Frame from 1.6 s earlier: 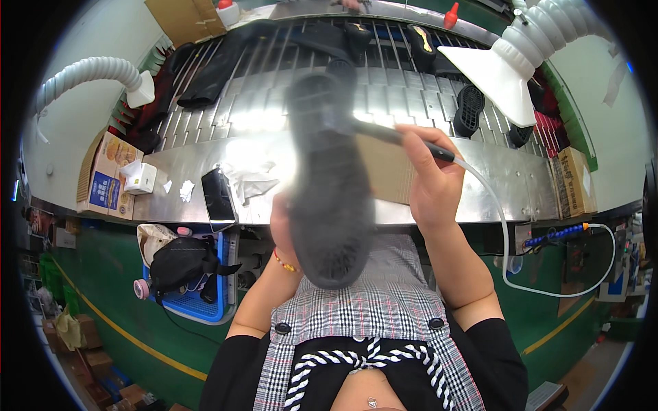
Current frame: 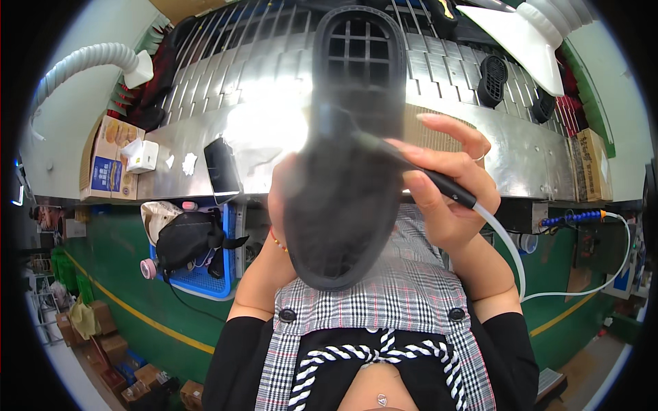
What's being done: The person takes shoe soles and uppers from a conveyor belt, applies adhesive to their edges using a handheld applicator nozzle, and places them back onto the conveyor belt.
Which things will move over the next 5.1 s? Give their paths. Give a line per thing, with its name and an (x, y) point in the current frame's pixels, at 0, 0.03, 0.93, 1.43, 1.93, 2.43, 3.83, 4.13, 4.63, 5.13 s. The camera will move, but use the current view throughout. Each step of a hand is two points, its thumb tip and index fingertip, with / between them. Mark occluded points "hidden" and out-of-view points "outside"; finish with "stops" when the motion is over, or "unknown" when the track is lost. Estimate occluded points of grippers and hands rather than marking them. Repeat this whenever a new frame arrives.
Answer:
black rubber shoe sole: (347, 152) (346, 152) (338, 142) (333, 138) (344, 147) (358, 165) (324, 137) (325, 136) (312, 125) (293, 116)
black glue applicator brush with tube: (411, 166) (410, 169) (376, 211) (381, 235) (395, 224) (389, 187) (373, 155) (372, 137) (360, 168) (342, 195)
left hand: (309, 159)/(359, 145) (304, 159)/(354, 143) (278, 127)/(354, 109) (268, 110)/(351, 94) (276, 122)/(325, 105) (328, 115)/(409, 118) (270, 146)/(322, 124) (270, 148)/(322, 121) (258, 138)/(325, 107) (240, 124)/(297, 87)
right hand: (407, 173)/(406, 153) (403, 177)/(404, 156) (376, 227)/(373, 207) (389, 250)/(383, 228) (402, 248)/(384, 224) (399, 227)/(379, 218) (359, 163)/(363, 135) (358, 141)/(356, 109) (356, 181)/(347, 153) (344, 213)/(338, 192)

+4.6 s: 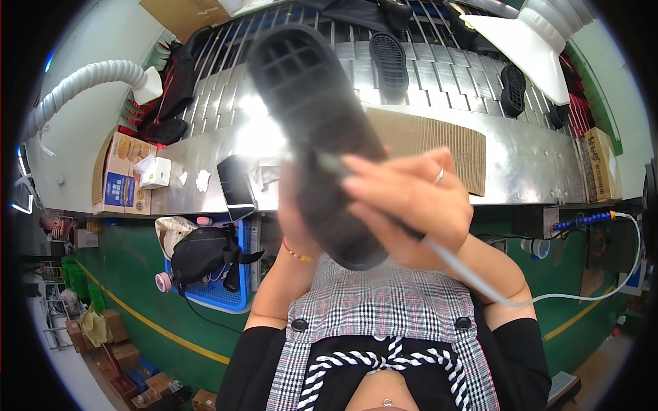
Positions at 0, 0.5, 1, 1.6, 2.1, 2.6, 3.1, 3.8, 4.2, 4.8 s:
black rubber shoe sole: (322, 147) (302, 138) (295, 141) (309, 149) (342, 165) (352, 168) (313, 161) (350, 165) (363, 163) (359, 167)
black glue applicator brush with tube: (368, 193) (352, 219) (368, 235) (394, 243) (404, 245) (417, 232) (462, 151) (401, 117) (404, 115) (401, 154)
left hand: (269, 161)/(333, 129) (251, 148)/(305, 108) (242, 148)/(304, 100) (253, 140)/(310, 113) (305, 145)/(333, 133) (318, 150)/(349, 129) (338, 174)/(324, 135) (300, 160)/(370, 155) (300, 160)/(383, 158) (312, 156)/(383, 154)
right hand: (365, 204)/(355, 181) (354, 235)/(348, 218) (372, 247)/(355, 233) (402, 267)/(389, 247) (426, 270)/(406, 248) (439, 244)/(421, 242) (510, 204)/(491, 171) (400, 126)/(402, 109) (391, 130)/(401, 107) (388, 166)/(392, 142)

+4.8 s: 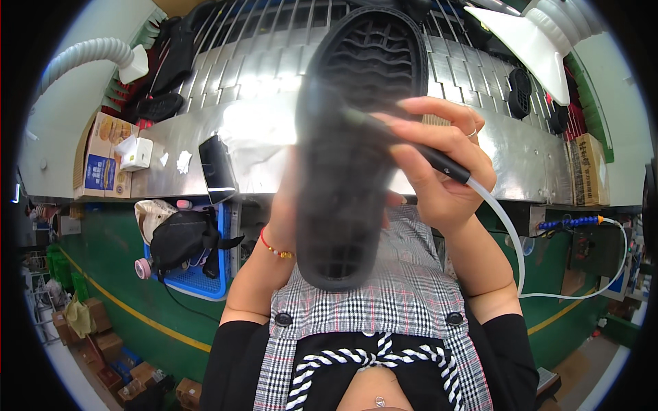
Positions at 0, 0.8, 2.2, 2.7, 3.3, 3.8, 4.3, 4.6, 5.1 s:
black rubber shoe sole: (352, 152) (325, 140) (379, 190) (392, 200) (317, 135) (319, 126) (317, 126) (307, 123) (279, 116)
black glue applicator brush with tube: (401, 142) (376, 212) (389, 212) (355, 187) (379, 162) (340, 159) (347, 148) (348, 182) (356, 217)
left hand: (301, 137)/(378, 140) (264, 122)/(334, 104) (360, 151)/(427, 175) (377, 165)/(400, 151) (257, 142)/(336, 125) (255, 156)/(313, 123) (249, 155)/(311, 122) (241, 153)/(311, 144) (216, 147)/(316, 117)
right hand: (385, 153)/(392, 128) (375, 228)/(373, 205) (395, 248)/(376, 243) (407, 197)/(390, 194) (361, 181)/(365, 151) (335, 170)/(328, 136) (339, 164)/(339, 131) (343, 202)/(338, 174) (352, 227)/(341, 208)

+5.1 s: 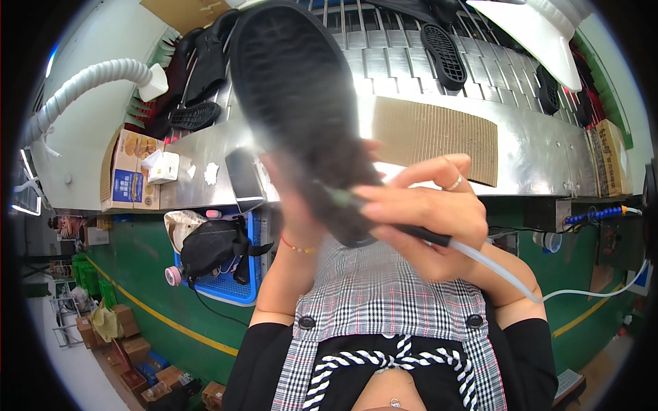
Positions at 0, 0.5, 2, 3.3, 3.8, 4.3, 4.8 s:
black rubber shoe sole: (306, 125) (282, 123) (381, 166) (365, 64) stops
black rubber shoe sole: (195, 116) (195, 116) (195, 116) (195, 116) (200, 105) (212, 56) (397, 167)
black glue applicator brush with tube: (386, 218) (389, 237) (437, 234) (466, 138) (448, 152) (443, 142) (482, 152)
left hand: (247, 157)/(341, 123) (223, 161)/(301, 105) (344, 119)/(396, 136) (331, 47)/(354, 57) (237, 116)/(229, 112) (221, 58)/(212, 63) (357, 237)/(364, 222)
right hand: (382, 228)/(370, 209) (383, 250)/(377, 232) (470, 255)/(459, 251) (471, 152)/(470, 141) (447, 167)/(449, 153) (439, 158)/(442, 141) (481, 166)/(484, 151)

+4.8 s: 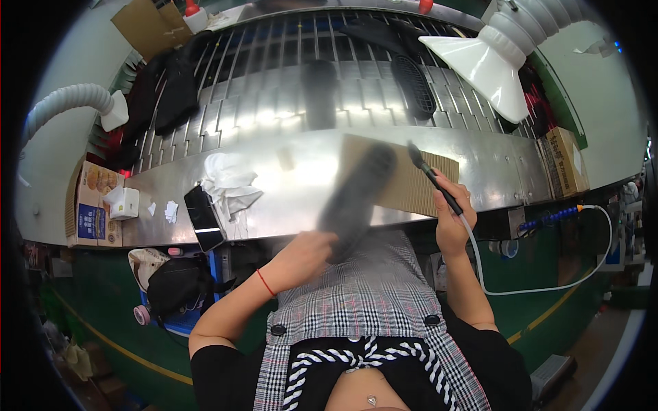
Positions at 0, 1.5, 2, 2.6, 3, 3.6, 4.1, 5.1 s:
black rubber shoe sole: (356, 202) (367, 289) (339, 275) (306, 303) (270, 326) (266, 333) (347, 299) (353, 266)
black glue applicator brush with tube: (435, 179) (381, 163) (376, 201) (351, 246) (344, 269) (357, 288) (368, 259) (409, 150)
left hand: (321, 267)/(326, 253) (283, 212)/(336, 180) (280, 214)/(336, 193) (248, 194)/(308, 169) (241, 184)/(298, 154) (240, 172)/(304, 150) (295, 179)/(345, 182) (284, 181)/(340, 172)
right hand: (434, 192)/(437, 177) (374, 177)/(380, 152) (366, 214)/(367, 189) (344, 262)/(340, 242) (346, 282)/(336, 267) (366, 305)/(354, 290) (372, 282)/(353, 279) (398, 171)/(387, 151)

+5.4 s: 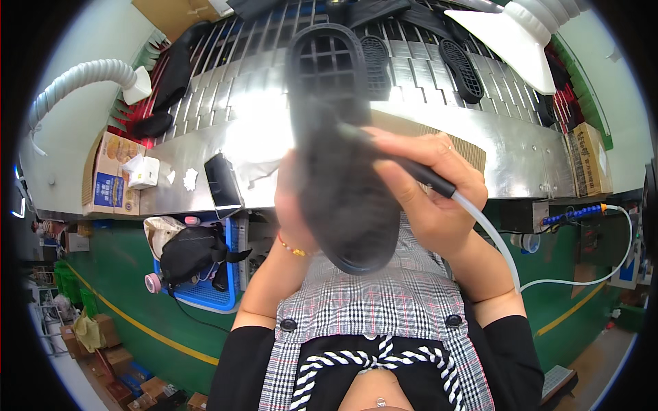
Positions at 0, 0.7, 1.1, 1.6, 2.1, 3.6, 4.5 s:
black rubber shoe sole: (339, 150) (333, 146) (316, 139) (298, 132) (284, 132) (338, 174) (307, 155)
black glue applicator brush with tube: (391, 156) (373, 154) (358, 191) (354, 220) (364, 242) (401, 241) (431, 141)
left hand: (277, 153)/(327, 130) (270, 161)/(312, 138) (261, 149)/(315, 120) (246, 145)/(304, 104) (225, 145)/(276, 97) (291, 144)/(323, 132) (298, 170)/(338, 134)
right hand: (374, 171)/(378, 145) (365, 157)/(357, 129) (350, 211)/(350, 190) (352, 230)/(339, 213) (354, 250)/(347, 235) (438, 254)/(412, 253) (484, 174)/(460, 152)

